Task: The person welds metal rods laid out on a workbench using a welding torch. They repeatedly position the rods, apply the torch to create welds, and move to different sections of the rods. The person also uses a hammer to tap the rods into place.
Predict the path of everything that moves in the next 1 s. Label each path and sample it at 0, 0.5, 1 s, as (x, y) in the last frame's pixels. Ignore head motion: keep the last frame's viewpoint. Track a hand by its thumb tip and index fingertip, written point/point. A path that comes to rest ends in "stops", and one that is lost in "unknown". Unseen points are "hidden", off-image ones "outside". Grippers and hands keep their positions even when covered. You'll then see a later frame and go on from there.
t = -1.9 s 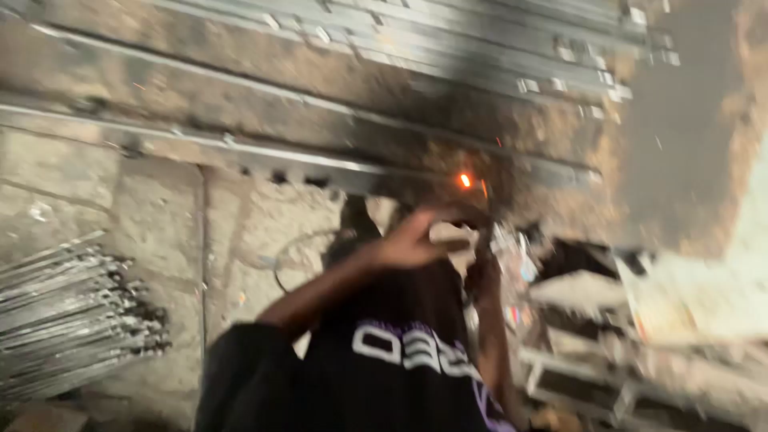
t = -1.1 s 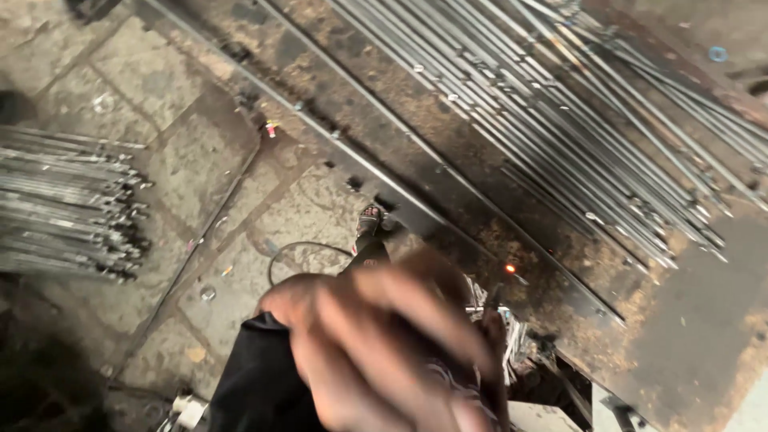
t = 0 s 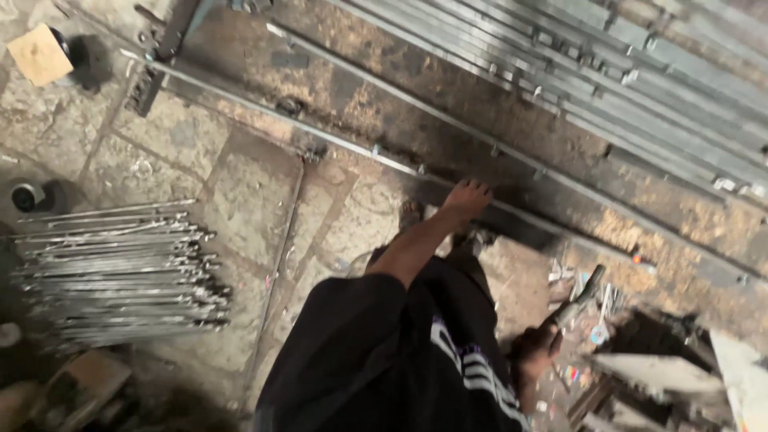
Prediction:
right hand: (552, 327)/(551, 320) (559, 332)/(551, 336) (565, 318)/(554, 318)

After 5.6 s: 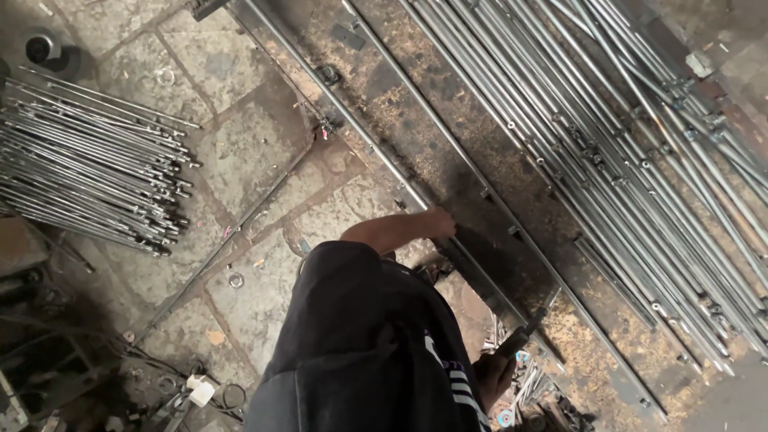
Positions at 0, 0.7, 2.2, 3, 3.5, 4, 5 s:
welding torch: (514, 342) (502, 344) (487, 388) (495, 361) (498, 356) (501, 358) (504, 361)
long metal rod with nuts: (390, 166) (392, 161) (424, 175) (470, 210) stops
left hand: (442, 234)/(444, 233) (434, 226)/(442, 221) (453, 279)/(468, 262) (468, 368)/(484, 353) (466, 365)/(484, 346) (471, 370)/(487, 348) (476, 374)/(492, 352)
right hand: (462, 382)/(458, 369) (494, 358)/(488, 351) (480, 401)/(464, 396) (498, 378)/(483, 364) (500, 375)/(485, 365) (501, 376)/(483, 363) (507, 377)/(487, 361)

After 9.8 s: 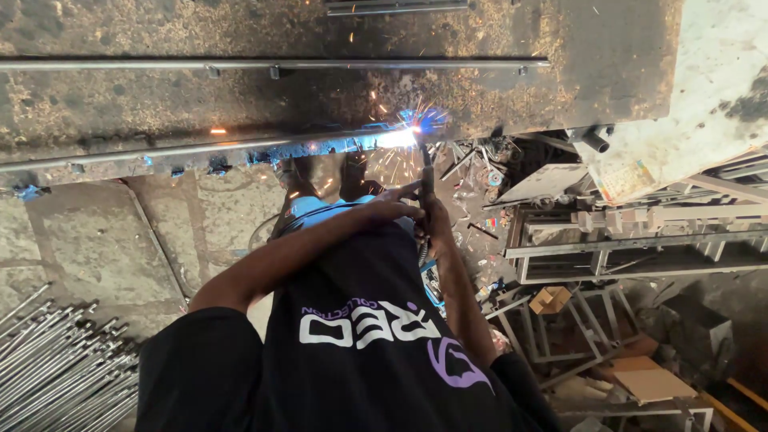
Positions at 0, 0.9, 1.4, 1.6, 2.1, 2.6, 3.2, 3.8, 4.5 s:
welding torch: (427, 180) (395, 185) (366, 183) (365, 177) (355, 167) (300, 162) (288, 158) stops
left hand: (420, 214)/(423, 182) (399, 211)/(400, 205) (361, 213)/(368, 200) (360, 208)/(369, 192) (356, 201)/(361, 177) (306, 197)/(308, 172) (300, 190)/(298, 162) (301, 189)/(292, 159) (295, 189)/(292, 159)
right hand: (432, 192)/(420, 201) (404, 201)/(395, 196) (375, 204)/(371, 188) (377, 198)/(367, 185) (371, 187)/(374, 199) (315, 178)/(319, 194) (305, 164)/(306, 176) (311, 160)/(316, 170) (309, 157)/(312, 166)

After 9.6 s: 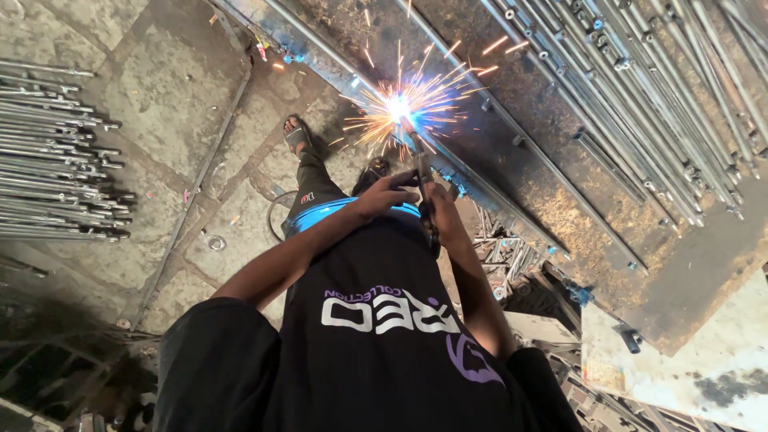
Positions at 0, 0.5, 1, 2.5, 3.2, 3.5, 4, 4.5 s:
welding torch: (424, 168) (424, 167) (423, 166) (408, 159) (400, 156) (409, 145) stops
left hand: (413, 197)/(417, 173) (416, 198)/(425, 174) (417, 197)/(419, 173) (387, 184)/(403, 164) (375, 179)/(393, 161) (389, 170)/(401, 153) (394, 168)/(401, 146) (394, 167)/(403, 145)
right hand: (433, 183)/(425, 194) (433, 182)/(422, 187) (435, 182)/(423, 192) (416, 181)/(401, 186) (404, 180)/(392, 179) (414, 166)/(400, 168) (411, 160)/(398, 166) (413, 154)/(398, 165)

